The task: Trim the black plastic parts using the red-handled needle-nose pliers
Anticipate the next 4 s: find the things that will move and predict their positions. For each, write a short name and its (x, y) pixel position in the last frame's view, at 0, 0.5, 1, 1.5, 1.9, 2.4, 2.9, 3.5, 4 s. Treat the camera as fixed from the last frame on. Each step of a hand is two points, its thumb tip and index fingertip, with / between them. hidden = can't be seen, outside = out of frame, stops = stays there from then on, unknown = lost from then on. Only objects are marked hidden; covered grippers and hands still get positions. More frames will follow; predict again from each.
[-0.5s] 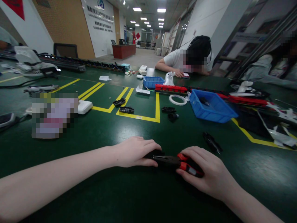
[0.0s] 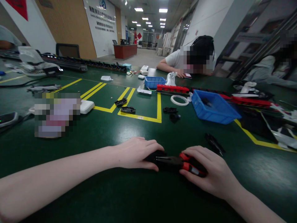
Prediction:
left hand: (158, 171)/(163, 151) (158, 166)/(161, 151) stops

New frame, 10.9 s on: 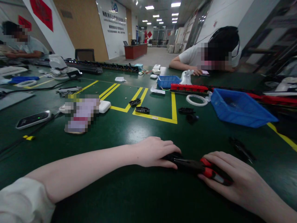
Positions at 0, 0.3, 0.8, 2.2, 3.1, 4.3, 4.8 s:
red-handled needle-nose pliers: (202, 168) (203, 168) (203, 169) (200, 169) (203, 157) (199, 156) (202, 155)
black plastic part: (171, 157) (172, 157) (171, 157) (170, 159) (169, 155) (166, 148) (165, 147)
left hand: (177, 169)/(179, 153) (177, 170)/(179, 154) (178, 169)/(180, 155) (174, 168)/(180, 157) (171, 158)/(180, 149) (170, 152)/(169, 151) (170, 153)/(165, 149)
right hand: (203, 175)/(201, 161) (205, 174)/(204, 160) (203, 175)/(203, 161) (203, 178)/(203, 162) (205, 164)/(207, 151) (209, 167)/(201, 156) (209, 168)/(209, 146)

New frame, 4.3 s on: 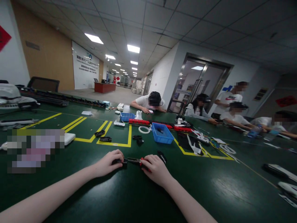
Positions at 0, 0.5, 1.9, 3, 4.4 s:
right hand: (144, 168)/(140, 162) (144, 169)/(145, 156) (144, 164)/(146, 154) (142, 168)/(141, 157) (142, 170)/(141, 160)

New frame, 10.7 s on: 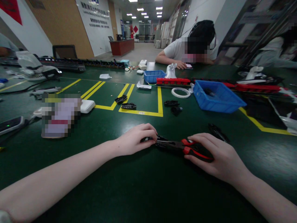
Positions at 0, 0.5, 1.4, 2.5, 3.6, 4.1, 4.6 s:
red-handled needle-nose pliers: (184, 147) (183, 147) (184, 147) (184, 146) (184, 147) (187, 144) (186, 140)
right hand: (188, 153)/(188, 140) (188, 153)/(189, 140) (188, 154)/(189, 140) (189, 153)/(189, 140) (188, 154)/(188, 140) (192, 150)/(188, 131) (186, 147)/(184, 131)

